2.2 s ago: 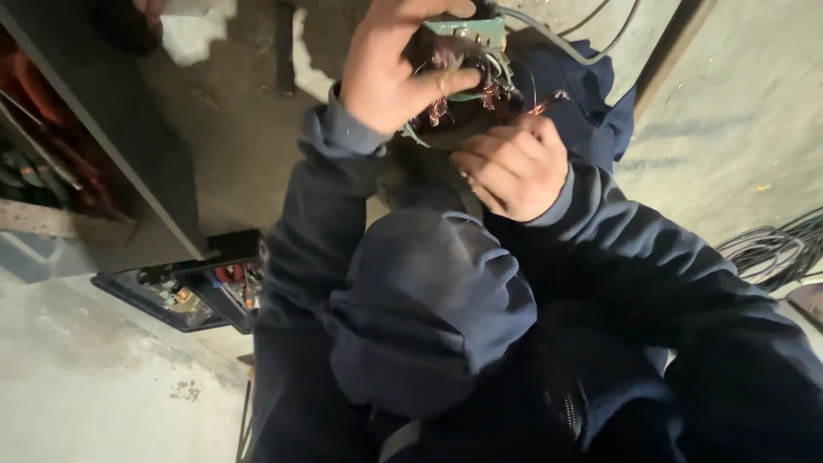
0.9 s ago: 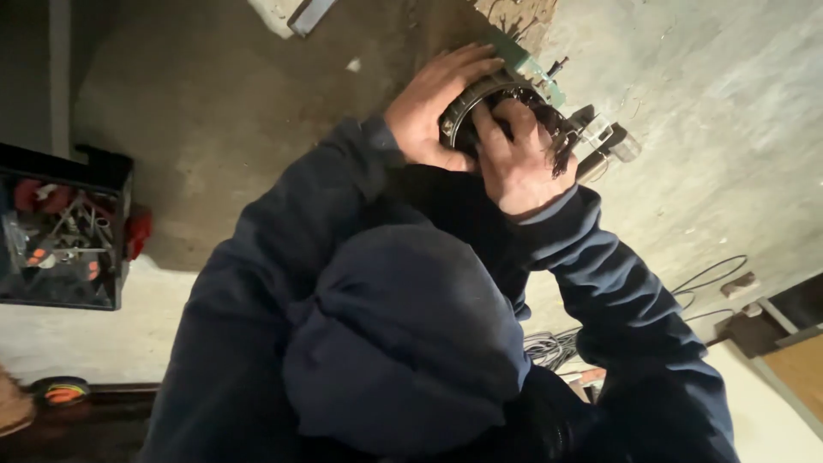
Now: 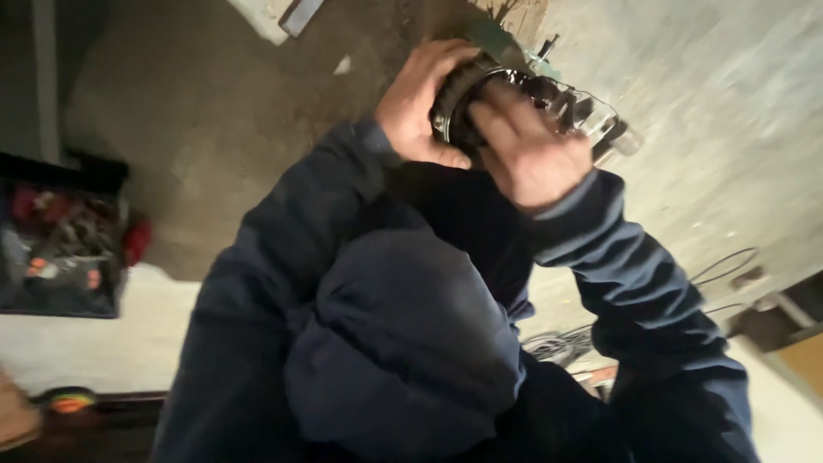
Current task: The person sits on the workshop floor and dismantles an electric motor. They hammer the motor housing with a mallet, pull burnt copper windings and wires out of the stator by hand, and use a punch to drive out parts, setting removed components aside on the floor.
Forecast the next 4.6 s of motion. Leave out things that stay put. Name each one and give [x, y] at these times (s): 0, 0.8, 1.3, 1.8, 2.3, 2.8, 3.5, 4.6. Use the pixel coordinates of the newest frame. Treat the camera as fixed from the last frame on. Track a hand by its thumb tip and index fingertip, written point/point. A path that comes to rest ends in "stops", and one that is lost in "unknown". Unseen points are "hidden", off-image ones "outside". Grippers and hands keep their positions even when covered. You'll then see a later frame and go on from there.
green electric motor stator with copper windings: [495, 100] [503, 107] [498, 108] [496, 112] [510, 121] [499, 107] [492, 106] [538, 124]
left hand: [468, 167]/[473, 56] [461, 97]/[469, 37] [458, 93]/[470, 43] [457, 96]/[463, 45] [457, 128]/[468, 111] [457, 145]/[471, 129] [459, 138]/[470, 120] [430, 78]/[440, 46]
right hand: [486, 149]/[482, 121] [471, 161]/[487, 146] [484, 163]/[508, 162] [481, 168]/[502, 169] [486, 192]/[503, 176] [492, 176]/[517, 150] [478, 175]/[486, 171] [508, 196]/[515, 173]

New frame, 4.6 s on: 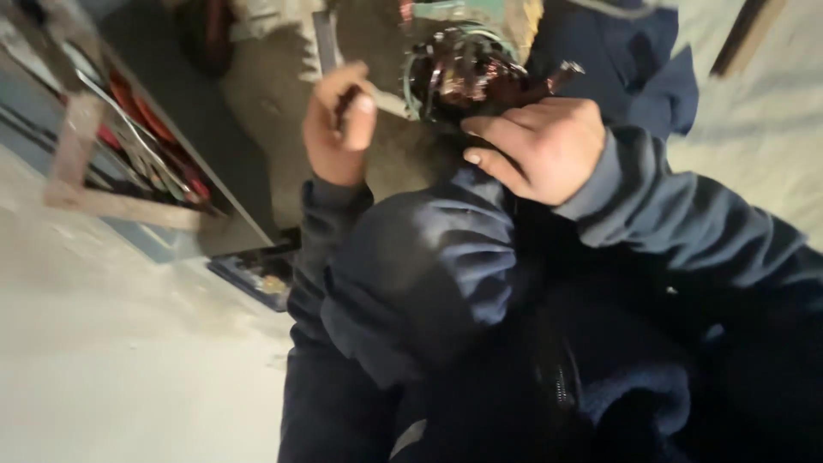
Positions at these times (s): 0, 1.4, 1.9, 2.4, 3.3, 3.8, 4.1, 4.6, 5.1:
green electric motor stator with copper windings: [463, 67] [320, 152] [382, 125] [386, 110] [399, 91] [312, 117] stops
flat steel chisel: [327, 44] [327, 44] [327, 44] [327, 75] [326, 123] [317, 176] [367, 197] [322, 155] [366, 124]
left hand: [366, 100]/[356, 71] [434, 162]/[349, 85] [381, 84]/[363, 52] unknown
right hand: [470, 163]/[470, 132] [491, 128]/[498, 126] [530, 64]/[559, 4] [470, 144]/outside [484, 114]/outside [470, 102]/[483, 45] [424, 211]/[409, 156] [502, 140]/[496, 130] [599, 79]/[596, 71]

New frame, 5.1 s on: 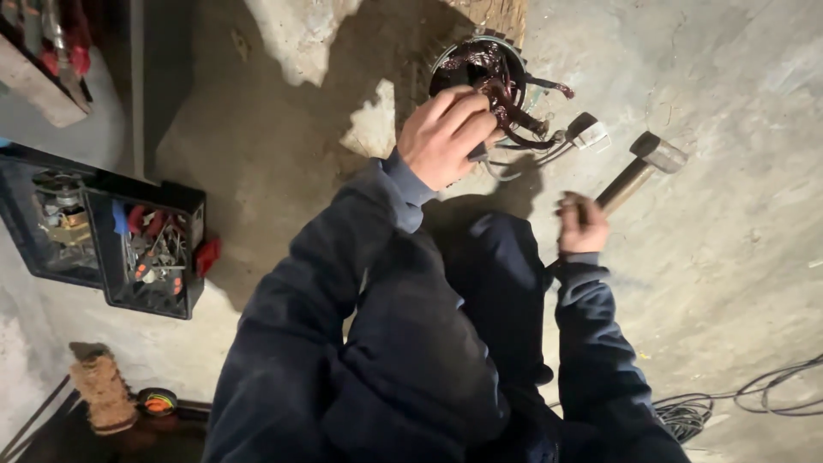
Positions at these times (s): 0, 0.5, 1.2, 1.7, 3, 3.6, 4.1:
flat steel chisel: [468, 122] [490, 124] [474, 117] [486, 114] [439, 141] [459, 134] [474, 129]
wooden-handled mallet: [633, 177] [628, 183] [507, 199] [539, 254] [563, 213] [559, 202] [539, 197]
left hand: [475, 148]/[493, 120] [506, 133]/[530, 109] [497, 111]/[514, 93] [493, 94]/[509, 88] [450, 109]/[472, 97] [485, 164]/[511, 162] [471, 169]/[492, 159]
right hand: [570, 202]/[568, 196] [602, 185]/[619, 197] [495, 207]/[508, 183] [496, 196]/[510, 172] [513, 230]/[519, 226] [525, 226]/[524, 230] [515, 226]/[520, 228]

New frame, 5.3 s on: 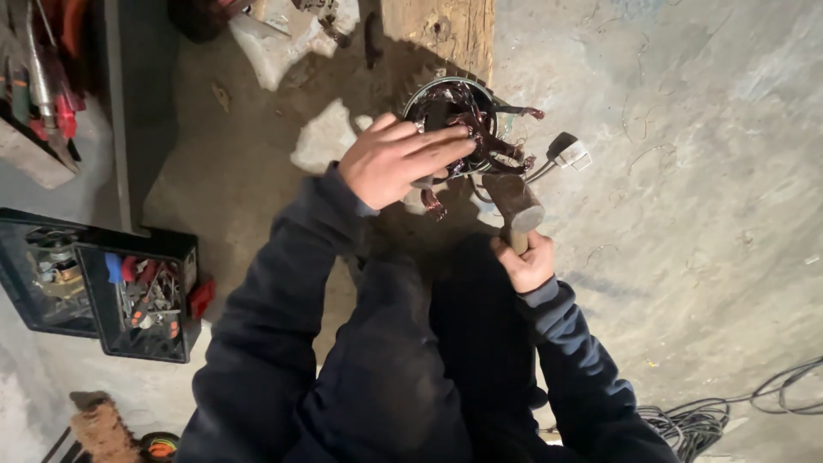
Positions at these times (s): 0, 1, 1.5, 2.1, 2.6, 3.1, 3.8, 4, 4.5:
green electric motor stator with copper windings: [450, 122] [450, 122] [450, 122] [450, 122] [450, 122] [450, 122] [390, 128] [405, 116] [411, 125]
flat steel chisel: [433, 135] [448, 144] [460, 112] [425, 132] [403, 102] [454, 84] [348, 121] [358, 127] [391, 200]
wooden-handled mallet: [516, 216] [495, 246] [496, 252] [478, 253] [515, 209] [518, 198] [365, 302] stops
left hand: [427, 163]/[456, 150] [456, 136]/[473, 125] [456, 108]/[478, 92] [435, 110]/[447, 95] [405, 102]/[419, 61] [467, 62]/[469, 49] [368, 116]/[358, 97] [377, 118]/[359, 105] [385, 195]/[384, 186]
right hand: [497, 241]/[504, 243] [491, 250]/[491, 236] [496, 226]/[505, 220] [484, 243]/[488, 228] [507, 227]/[521, 230] [505, 216]/[512, 226] [399, 120]/[414, 41] [419, 71]/[422, 21] [589, 33]/[576, 13]

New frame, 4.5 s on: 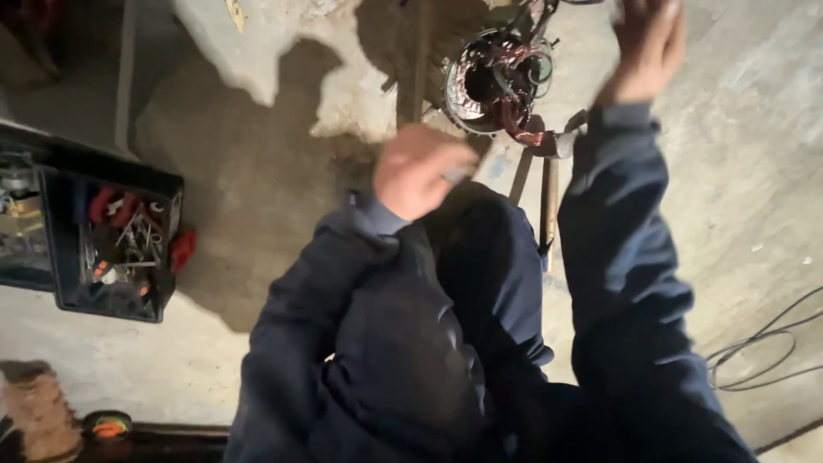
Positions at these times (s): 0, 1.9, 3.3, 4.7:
flat steel chisel: [465, 161] hidden [480, 127] hidden
wooden-handled mallet: [550, 183] [512, 188] [516, 192] [548, 204]
right hand: [660, 19]/outside [502, 195]/[509, 188] [482, 193]/[497, 195] [511, 210]/[518, 207]

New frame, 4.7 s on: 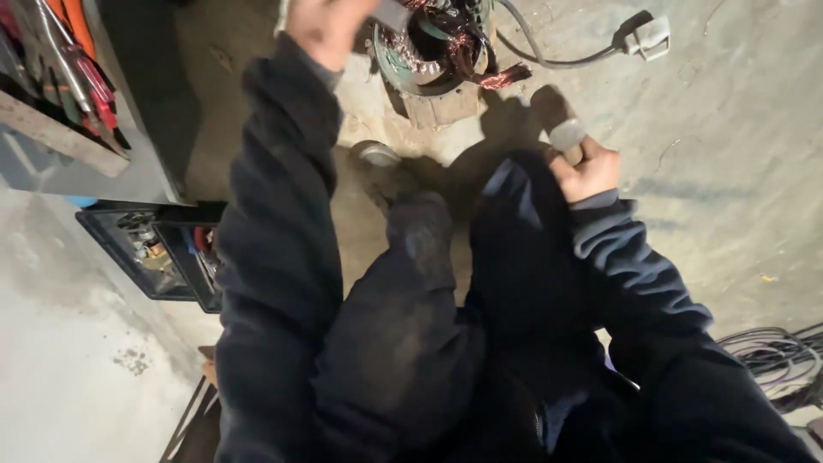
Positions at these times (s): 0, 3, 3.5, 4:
wooden-handled mallet: [566, 136] [544, 213] [538, 162] [540, 152]
right hand: [550, 149]/[562, 144] [507, 150]/[501, 138] [533, 172]/[545, 167] [530, 166]/[547, 161]

